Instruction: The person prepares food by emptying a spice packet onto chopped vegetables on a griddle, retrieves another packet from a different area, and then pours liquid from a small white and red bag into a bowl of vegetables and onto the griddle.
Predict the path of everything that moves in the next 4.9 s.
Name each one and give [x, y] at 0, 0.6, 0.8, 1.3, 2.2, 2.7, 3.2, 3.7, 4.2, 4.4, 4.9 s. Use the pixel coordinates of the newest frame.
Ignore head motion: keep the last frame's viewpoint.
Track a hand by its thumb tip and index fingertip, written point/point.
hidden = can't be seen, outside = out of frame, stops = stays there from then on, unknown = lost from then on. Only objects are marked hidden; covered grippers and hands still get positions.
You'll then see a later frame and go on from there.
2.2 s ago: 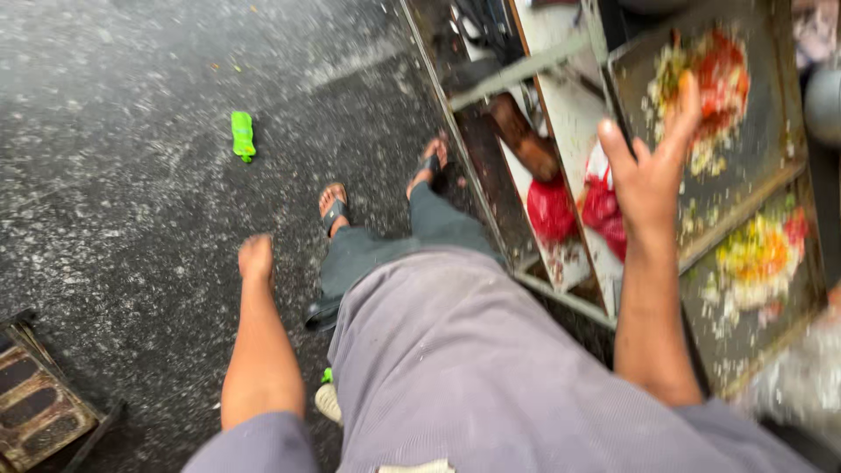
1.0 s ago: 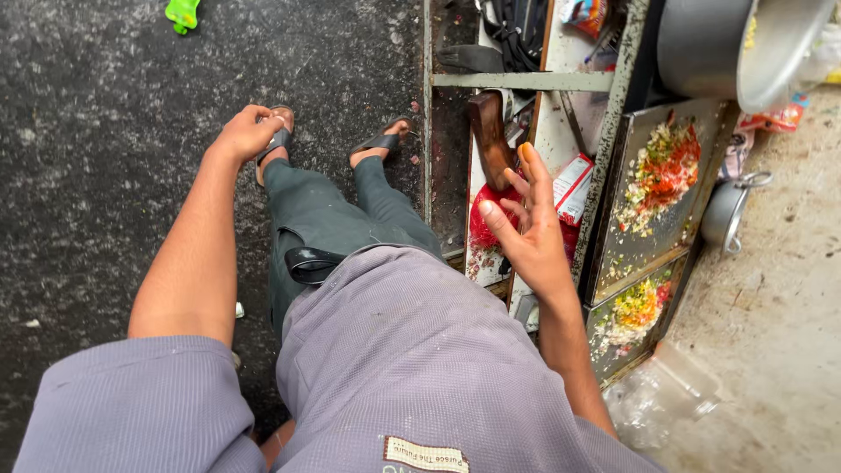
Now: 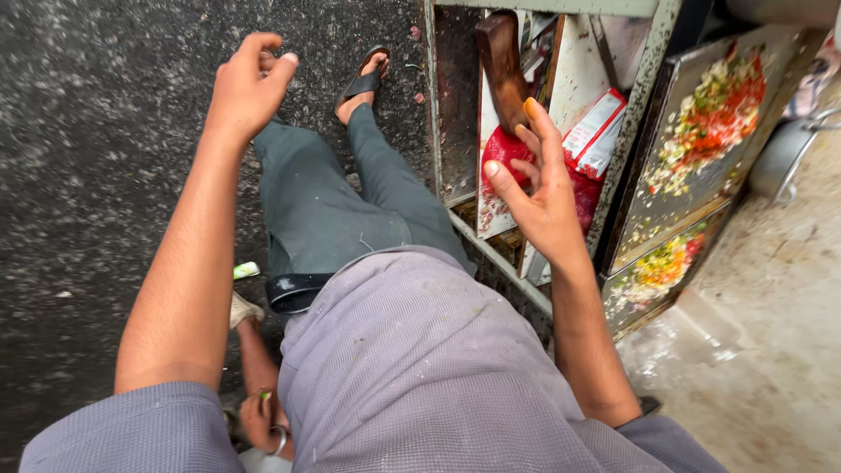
left hand: [291, 60]/[274, 40] [391, 50]/[378, 15] [422, 59]/[404, 20] [448, 71]/[433, 28] [401, 89]/[398, 52] [407, 86]/[407, 54] [432, 88]/[430, 55] [441, 64]/[440, 34] [375, 63]/[375, 36] [353, 65]/[354, 37] [325, 65]/[329, 39]
right hand: [489, 170]/[534, 105] [625, 167]/[701, 146] [665, 176]/[731, 191] [579, 174]/[648, 166] [570, 167]/[648, 161] [569, 167]/[647, 163] [564, 165]/[645, 161] [566, 163]/[644, 160] [571, 171]/[642, 165] [571, 167]/[644, 166] [562, 166]/[642, 166]

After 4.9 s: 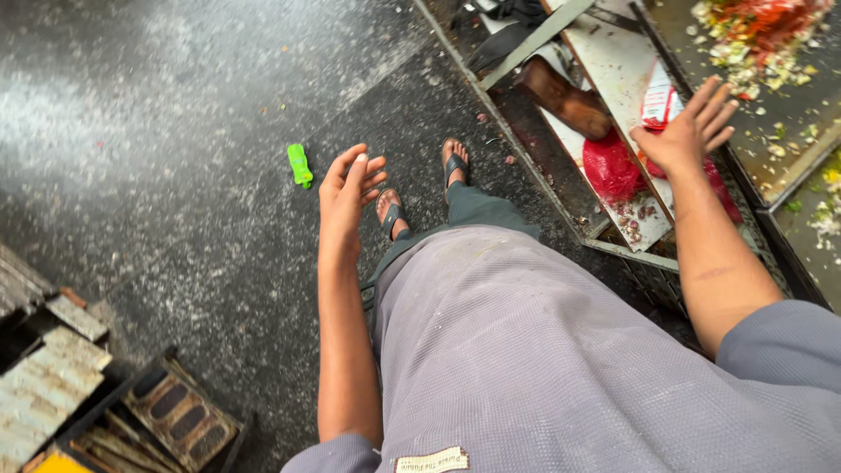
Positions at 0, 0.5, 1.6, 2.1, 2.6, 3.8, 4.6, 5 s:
left hand: [361, 158]/[366, 147] [374, 160]/[378, 148] [529, 170]/[511, 155] [610, 139]/[581, 123] [666, 126]/[672, 62] [658, 140]/[688, 68] [655, 139]/[683, 68] [661, 139]/[695, 68]
right hand: [633, 133]/[723, 83] [633, 139]/[716, 80] [693, 97]/[744, 62] [826, 135]/outside [773, 142]/[814, 128] stops

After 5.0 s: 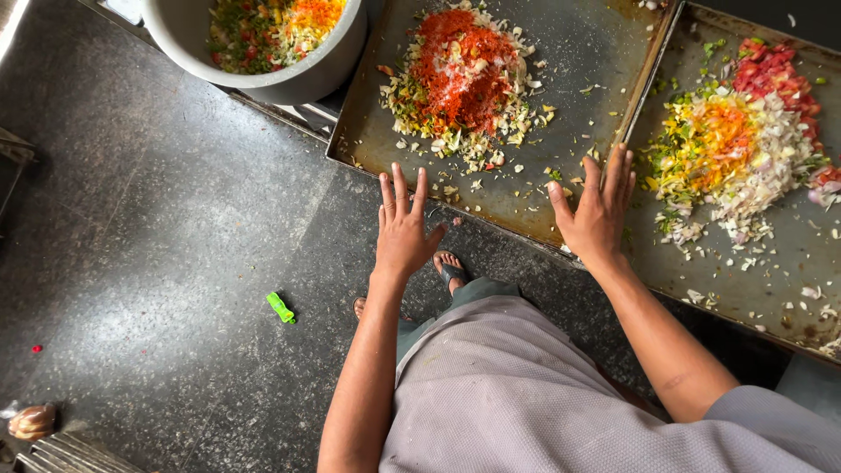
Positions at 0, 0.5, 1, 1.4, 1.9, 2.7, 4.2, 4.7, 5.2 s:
left hand: [445, 228]/[422, 169] [446, 230]/[423, 168] [425, 259]/[403, 224] [339, 355]/[317, 342] outside outside outside outside outside
right hand: [553, 186]/[589, 156] [552, 186]/[589, 155] [548, 167]/[598, 128] [314, 228]/[309, 175] [90, 461]/[35, 418] outside outside outside outside

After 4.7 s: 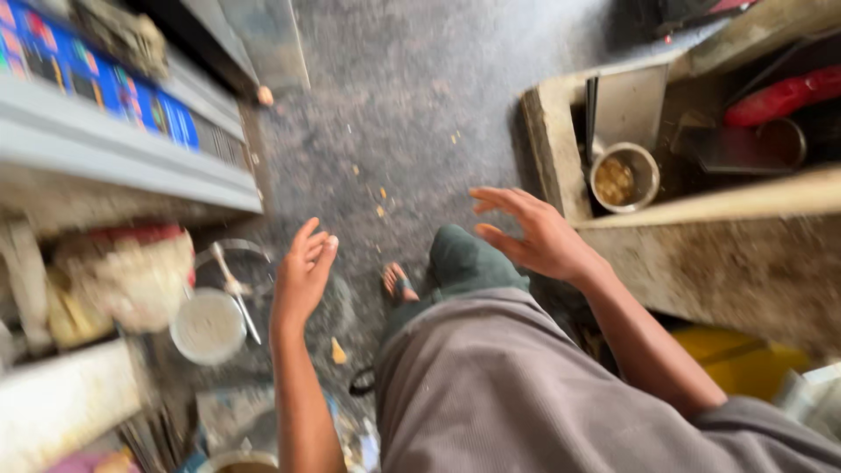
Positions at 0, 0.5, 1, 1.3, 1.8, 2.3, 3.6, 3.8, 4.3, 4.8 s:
left hand: [334, 240]/[314, 218] outside outside outside outside outside outside outside outside outside
right hand: [479, 230]/[474, 186] outside outside outside outside outside unknown

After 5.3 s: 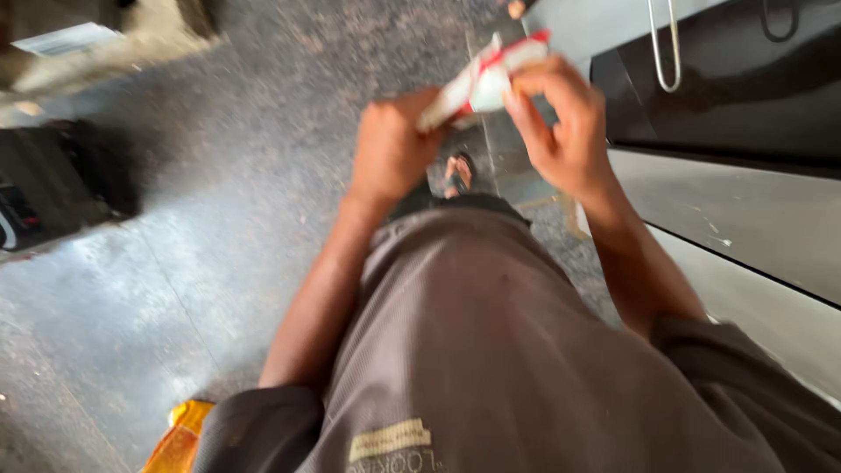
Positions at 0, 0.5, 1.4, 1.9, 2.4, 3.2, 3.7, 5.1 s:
white and red oil pouch: [484, 81] outside outside outside hidden hidden hidden hidden
left hand: [455, 118]/[448, 106] outside unknown
right hand: [508, 95]/[514, 92] outside outside outside unknown

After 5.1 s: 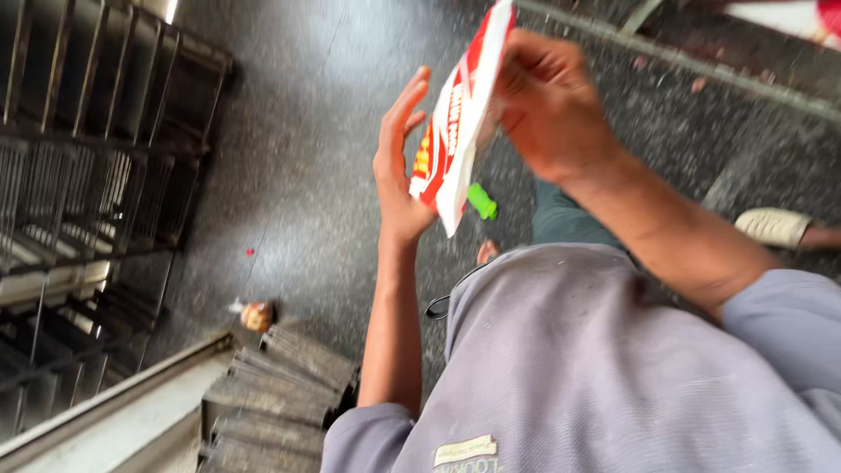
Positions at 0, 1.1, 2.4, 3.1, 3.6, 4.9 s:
white and red oil pouch: [457, 121] outside outside outside outside outside
left hand: [470, 153]/[421, 84] outside outside outside outside outside

